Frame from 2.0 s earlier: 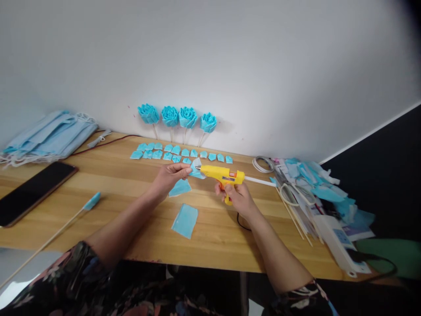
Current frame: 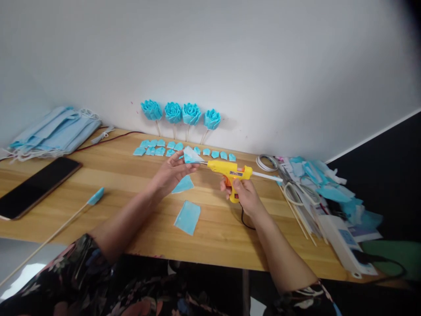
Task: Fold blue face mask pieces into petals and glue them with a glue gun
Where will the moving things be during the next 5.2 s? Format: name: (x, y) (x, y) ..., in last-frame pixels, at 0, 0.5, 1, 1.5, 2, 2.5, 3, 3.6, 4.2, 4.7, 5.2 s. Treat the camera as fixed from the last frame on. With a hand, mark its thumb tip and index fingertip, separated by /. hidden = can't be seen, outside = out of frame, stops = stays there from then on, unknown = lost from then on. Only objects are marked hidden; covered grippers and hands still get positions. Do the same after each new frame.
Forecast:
yellow hot glue gun: (232, 171) (230, 171) (230, 172) (228, 173) (227, 174) (226, 177) (242, 169) (262, 188) stops
folded blue and white mask petal piece: (192, 156) (192, 157) (194, 159) (192, 159) (192, 160) (191, 162) (191, 161) (190, 161) (196, 162) (194, 159) (200, 164)
left hand: (194, 164)/(189, 155) (194, 164)/(190, 157) (195, 166)/(194, 158) (196, 166)/(195, 162) (194, 166)/(192, 160) (194, 167)/(194, 159) (194, 165)/(191, 160) (193, 161)/(188, 159) (196, 166)/(195, 162) (194, 163)/(188, 165) (199, 170)/(194, 170)
right hand: (233, 178)/(221, 185) (231, 178)/(221, 185) (230, 178)/(219, 182) (228, 179)/(220, 186) (226, 181)/(219, 186) (222, 184)/(221, 191) (237, 175)/(241, 162) (218, 187)/(215, 173) (203, 168)/(206, 175) (215, 159)/(202, 160) (196, 171)/(199, 170)

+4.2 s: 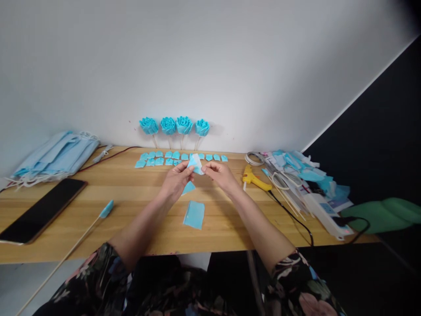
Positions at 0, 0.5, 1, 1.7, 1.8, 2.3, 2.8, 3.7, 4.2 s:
left hand: (196, 167)/(194, 164) (194, 165)/(189, 168) (199, 170)/(195, 171) (201, 172)/(196, 176) stops
right hand: (202, 168)/(205, 174) (211, 159)/(199, 163) (196, 171)/(198, 171) (200, 169)/(204, 174) (199, 170)/(202, 173) (200, 169)/(201, 171) (203, 168)/(206, 174) (201, 168)/(202, 174) (200, 169)/(200, 171)

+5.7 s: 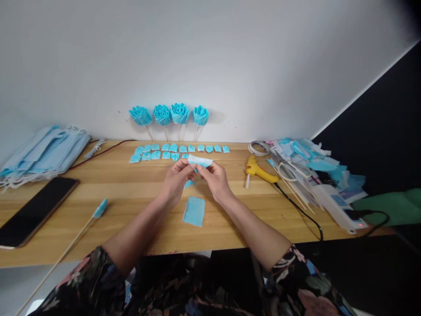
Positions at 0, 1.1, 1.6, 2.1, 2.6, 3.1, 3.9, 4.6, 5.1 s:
folded blue and white mask petal piece: (199, 162) (200, 158) (199, 158) (201, 159) (196, 158) (191, 160) (202, 172) stops
left hand: (196, 164)/(192, 168) (199, 166)/(196, 171) (199, 165)/(194, 172) (198, 163)/(196, 170) (193, 160)/(192, 167) (193, 162)/(192, 165) (203, 173)/(202, 180) stops
right hand: (198, 165)/(198, 167) (200, 163)/(200, 165) (202, 161)/(202, 166) (199, 164)/(201, 166) (201, 162)/(203, 167) (220, 147)/(213, 144) (212, 174)/(211, 177) (210, 178)/(209, 180) (212, 176)/(210, 173)

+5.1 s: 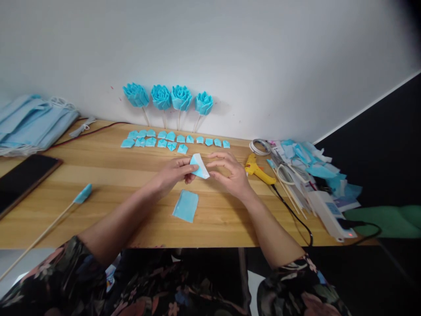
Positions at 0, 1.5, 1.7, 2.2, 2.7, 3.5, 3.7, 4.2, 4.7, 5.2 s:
right hand: (209, 171)/(207, 167) (208, 172)/(207, 174) (209, 172)/(208, 174) (207, 170)/(209, 173) (206, 170)/(209, 163) (208, 169)/(206, 152) (204, 172)/(203, 152) (211, 166)/(207, 149) (206, 169)/(204, 150) (210, 163)/(206, 163)

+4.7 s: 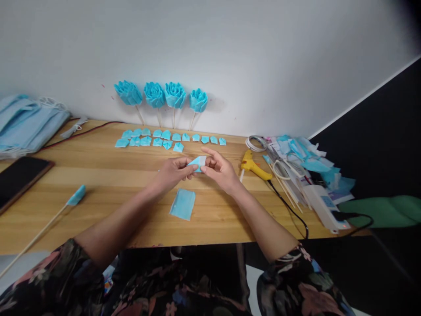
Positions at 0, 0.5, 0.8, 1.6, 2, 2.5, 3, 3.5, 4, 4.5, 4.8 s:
right hand: (202, 167)/(200, 148) (206, 161)/(202, 160) (204, 162)/(204, 166) (204, 167)/(198, 167) (205, 167)/(198, 168) (206, 161)/(199, 153) (202, 168)/(196, 155) (200, 168)/(195, 156) (199, 170)/(194, 160) (197, 171)/(198, 173) (198, 169)/(204, 175)

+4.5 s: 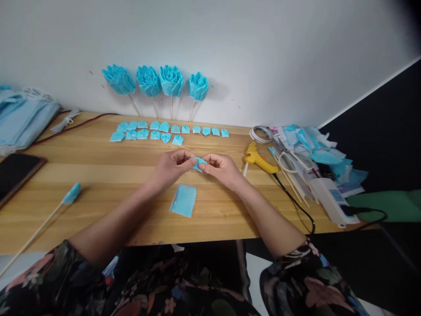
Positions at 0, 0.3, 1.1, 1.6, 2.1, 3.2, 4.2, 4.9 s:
folded blue and white mask petal piece: (199, 163) (200, 162) (196, 157) (193, 157) (198, 159) (204, 160) (201, 158) (202, 163)
left hand: (200, 161)/(194, 164) (200, 157)/(195, 163) (194, 155)/(190, 160) (198, 160)/(192, 162) (197, 159)/(194, 161) (203, 168)/(192, 173) (201, 163)/(196, 166) (201, 166)/(194, 171)
right hand: (198, 166)/(200, 168) (199, 164)/(206, 170) (199, 163)/(201, 165) (198, 165)/(200, 168) (203, 158)/(205, 163) (198, 161)/(202, 165) (205, 155)/(206, 163) (204, 156)/(203, 163)

